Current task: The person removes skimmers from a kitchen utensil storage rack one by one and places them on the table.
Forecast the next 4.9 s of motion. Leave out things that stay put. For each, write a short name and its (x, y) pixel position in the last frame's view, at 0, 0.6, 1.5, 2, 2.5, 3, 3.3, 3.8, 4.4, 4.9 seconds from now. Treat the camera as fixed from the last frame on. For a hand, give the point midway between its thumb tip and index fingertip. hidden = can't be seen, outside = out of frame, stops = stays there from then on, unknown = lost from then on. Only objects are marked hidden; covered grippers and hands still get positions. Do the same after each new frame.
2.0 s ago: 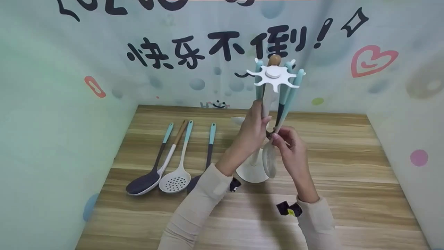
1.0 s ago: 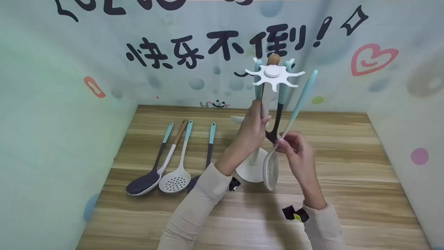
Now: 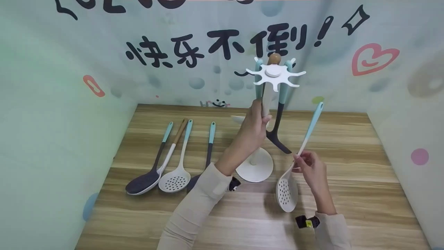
white skimmer with teal handle: (298, 157) (290, 162) (279, 167) stops
right hand: (295, 151) (288, 155) (278, 157) (276, 160) (277, 157) (287, 146) (292, 131) (284, 113) (278, 109) (275, 112)

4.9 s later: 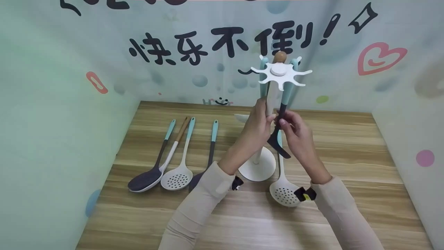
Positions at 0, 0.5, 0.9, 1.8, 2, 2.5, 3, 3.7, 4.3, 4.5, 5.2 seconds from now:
dark skimmer with teal handle: (282, 112) (283, 113) (285, 114) (294, 117) (294, 118) (296, 117) (295, 117) (298, 113) (303, 111) (306, 110) (312, 121)
right hand: (279, 111) (280, 112) (283, 111) (291, 116) (292, 117) (293, 116) (293, 115) (295, 112) (301, 109) (304, 107) (309, 116)

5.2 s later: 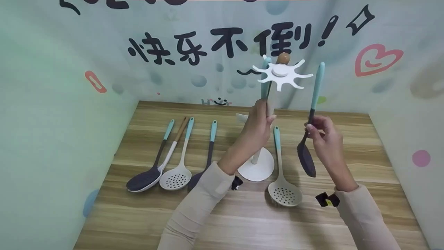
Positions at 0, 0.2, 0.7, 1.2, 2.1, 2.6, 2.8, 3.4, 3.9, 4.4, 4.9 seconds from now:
dark skimmer with teal handle: (310, 122) (312, 127) (314, 144) (314, 155) (308, 162) (306, 164) stops
right hand: (308, 116) (310, 122) (312, 137) (312, 144) (306, 150) (303, 153) (303, 153) (303, 155) (303, 138) (292, 107) (275, 81)

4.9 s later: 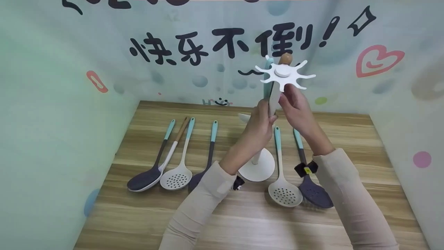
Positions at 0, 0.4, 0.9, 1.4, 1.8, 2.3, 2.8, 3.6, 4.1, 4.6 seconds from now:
white skimmer with wooden handle: (285, 60) (280, 101) (281, 102) (282, 104) (288, 111) (293, 118) (299, 123) (305, 117) (310, 119) (324, 124)
right hand: (276, 81) (274, 81) (277, 81) (280, 83) (288, 89) (292, 97) (298, 102) (305, 95) (311, 96) (325, 100)

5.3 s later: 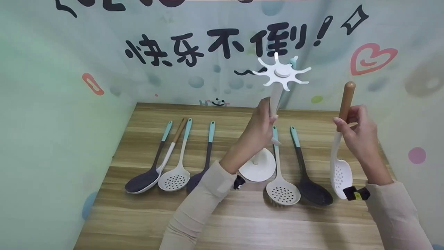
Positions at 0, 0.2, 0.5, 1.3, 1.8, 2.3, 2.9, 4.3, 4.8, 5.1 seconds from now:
white skimmer with wooden handle: (339, 136) (341, 140) (343, 148) (337, 153) (331, 155) (326, 154) (322, 154) stops
right hand: (338, 110) (341, 114) (344, 119) (336, 123) (325, 126) (318, 129) (311, 133) (297, 106) (276, 99) (275, 96)

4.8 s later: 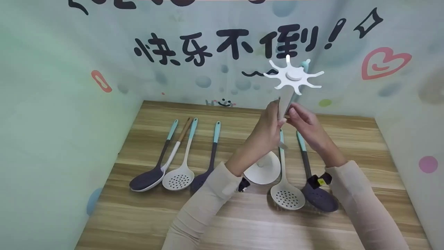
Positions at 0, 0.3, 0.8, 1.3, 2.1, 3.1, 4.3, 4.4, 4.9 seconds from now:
white skimmer with teal handle: (289, 108) (289, 109) (292, 114) (294, 115) (304, 113) (340, 127) (380, 153) (382, 156) (383, 165)
right hand: (284, 102) (284, 99) (288, 102) (290, 102) (302, 97) (337, 110) (379, 135) (380, 136) (378, 145)

